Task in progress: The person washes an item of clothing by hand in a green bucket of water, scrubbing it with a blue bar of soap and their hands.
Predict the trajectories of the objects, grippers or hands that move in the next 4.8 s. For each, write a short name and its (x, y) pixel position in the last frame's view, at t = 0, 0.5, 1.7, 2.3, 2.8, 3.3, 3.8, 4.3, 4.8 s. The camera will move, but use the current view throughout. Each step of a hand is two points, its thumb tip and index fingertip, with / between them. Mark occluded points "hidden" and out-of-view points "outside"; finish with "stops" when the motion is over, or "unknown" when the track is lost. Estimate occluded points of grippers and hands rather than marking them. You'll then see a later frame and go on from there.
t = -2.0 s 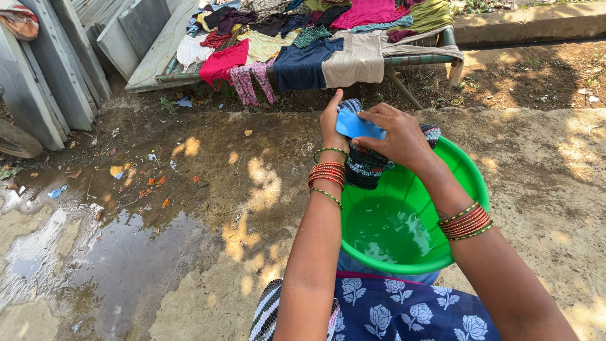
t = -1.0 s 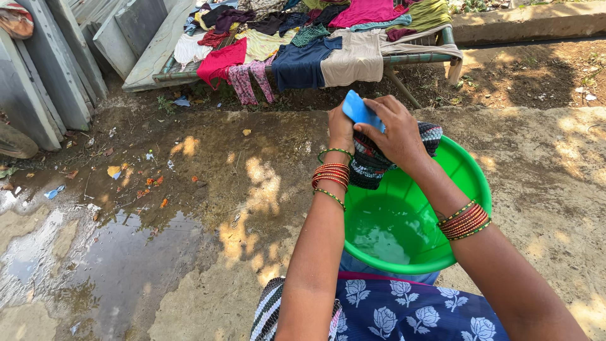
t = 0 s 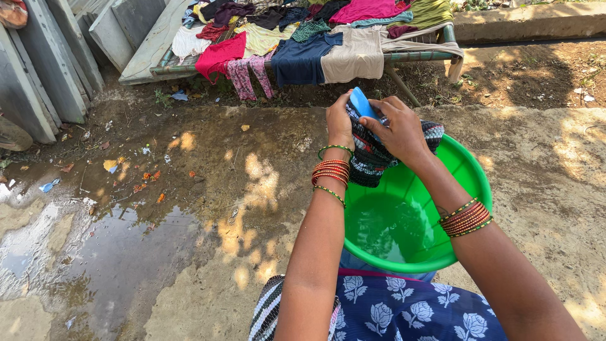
right hand: (361, 122)/(370, 102) (353, 131)/(364, 102) (354, 134)/(363, 107) (359, 127)/(371, 104) (357, 124)/(369, 97) (354, 127)/(365, 101) (361, 126)/(372, 104) (361, 123)/(373, 101) (358, 129)/(368, 102)

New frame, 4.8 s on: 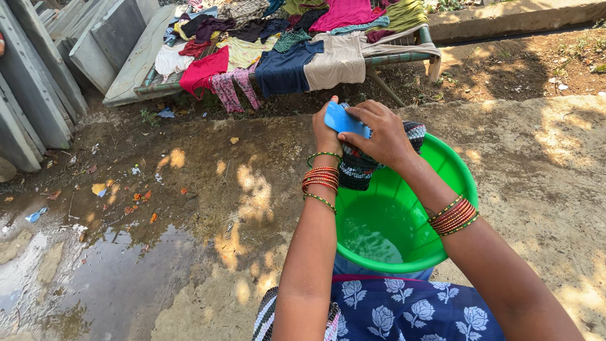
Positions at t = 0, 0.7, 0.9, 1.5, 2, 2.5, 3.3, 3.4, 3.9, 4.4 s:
left hand: (333, 99)/(336, 114) (330, 97)/(336, 107) (333, 101)/(341, 113) (330, 96)/(335, 110) (329, 98)/(338, 97) (333, 102)/(342, 110) (334, 103)/(344, 110) (335, 102)/(346, 112) (332, 99)/(337, 113) (330, 102)/(342, 104)

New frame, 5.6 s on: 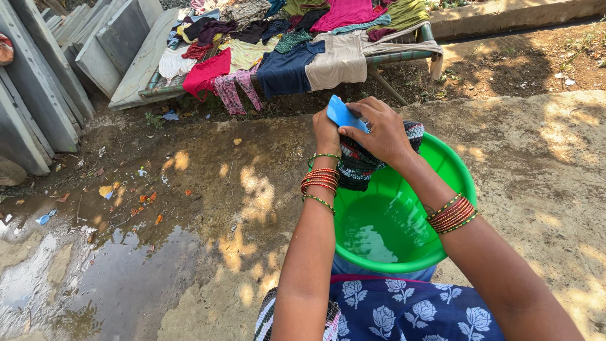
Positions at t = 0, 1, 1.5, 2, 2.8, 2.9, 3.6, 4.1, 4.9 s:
blue bar of soap: (345, 115) (351, 112) (348, 117) (357, 101) hidden hidden hidden hidden hidden
dark striped woven cloth: (363, 158) (365, 157) (363, 157) (365, 150) (375, 145) (374, 143) (372, 146) (368, 145) (378, 144)
left hand: (332, 101)/(343, 107) (332, 104)/(342, 117) (333, 101)/(343, 115) (334, 100)/(345, 104) (338, 96)/(337, 116) (338, 96)/(335, 116) (337, 99)/(335, 120) (333, 98)/(330, 119) (313, 108)/(328, 96)
right hand: (340, 132)/(349, 107) (347, 129)/(355, 104) (344, 136)/(353, 109) (354, 118)/(365, 95) (460, 219)/(456, 217) (451, 224)/(449, 219) (467, 210)/(472, 212) (357, 231)/(355, 218) (300, 125)/(298, 100)

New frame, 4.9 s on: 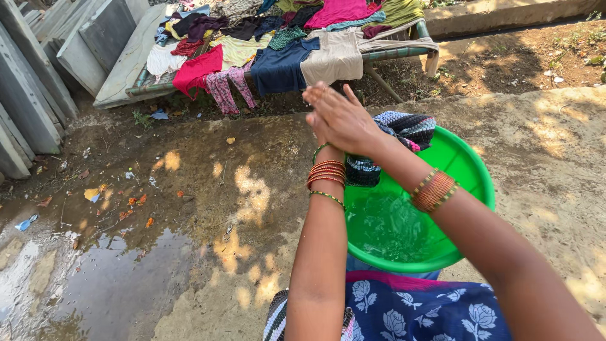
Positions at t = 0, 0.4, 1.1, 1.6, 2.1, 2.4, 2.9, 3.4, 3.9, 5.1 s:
left hand: (321, 103)/(336, 90) (308, 117)/(318, 98) (325, 103)/(337, 91) (330, 102)/(340, 81) (331, 114)/(337, 96) (336, 107)/(342, 90) (328, 106)/(337, 86) (342, 97)/(352, 85) (339, 100)/(349, 96) (330, 111)/(340, 87)
right hand: (312, 119)/(309, 93) (307, 134)/(303, 105) (321, 111)/(312, 91) (317, 118)/(308, 88) (314, 132)/(303, 102) (305, 148)/(295, 111) (320, 120)/(316, 86) (329, 110)/(330, 77) (340, 100)/(339, 71) (314, 132)/(310, 95)

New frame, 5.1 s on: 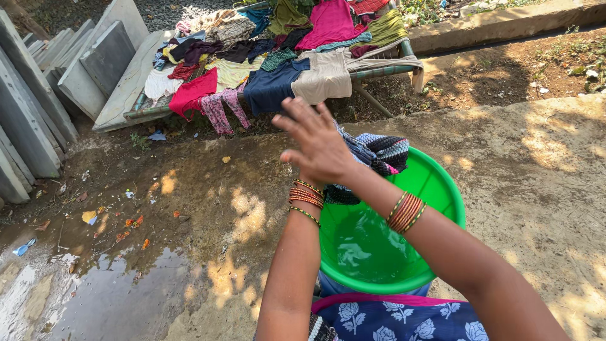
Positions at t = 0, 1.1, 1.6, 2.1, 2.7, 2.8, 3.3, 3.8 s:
dark striped woven cloth: (365, 156) (366, 156) (358, 167) (354, 166) (355, 166) (364, 160) (357, 167) (354, 166)
left hand: (302, 132)/(311, 109) (307, 122)/(320, 107) (314, 115)/(329, 112) (314, 113)/(326, 111) (313, 113)/(327, 112) (316, 115)/(327, 106) (314, 115)/(328, 111) (315, 113)/(329, 116)
right hand: (283, 154)/(278, 118) (291, 140)/(290, 107) (312, 117)/(314, 90) (316, 113)/(318, 86) (314, 113)/(316, 88) (297, 130)/(296, 99) (310, 117)/(312, 88) (319, 111)/(324, 86)

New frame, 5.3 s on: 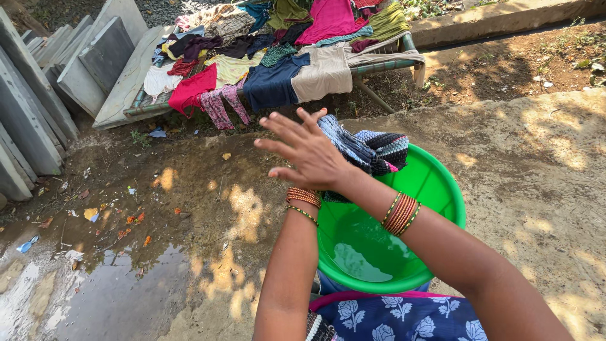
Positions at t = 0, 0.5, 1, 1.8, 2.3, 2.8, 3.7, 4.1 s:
dark striped woven cloth: (362, 153) (362, 152) (363, 156) (354, 168) (360, 161) (364, 158) (365, 153) (352, 165)
left hand: (307, 136)/(311, 114) (306, 134)/(309, 112) (297, 134)/(311, 109) (314, 116)/(324, 112) (311, 116)/(322, 105) (320, 114)/(332, 112) (311, 132)/(317, 114) (314, 110)/(327, 111)
right hand: (272, 174)/(259, 141) (272, 170)/(262, 134) (279, 155)/(273, 120) (307, 120)/(304, 91) (296, 134)/(292, 103) (296, 134)/(289, 107) (284, 154)/(280, 120) (317, 110)/(319, 86)

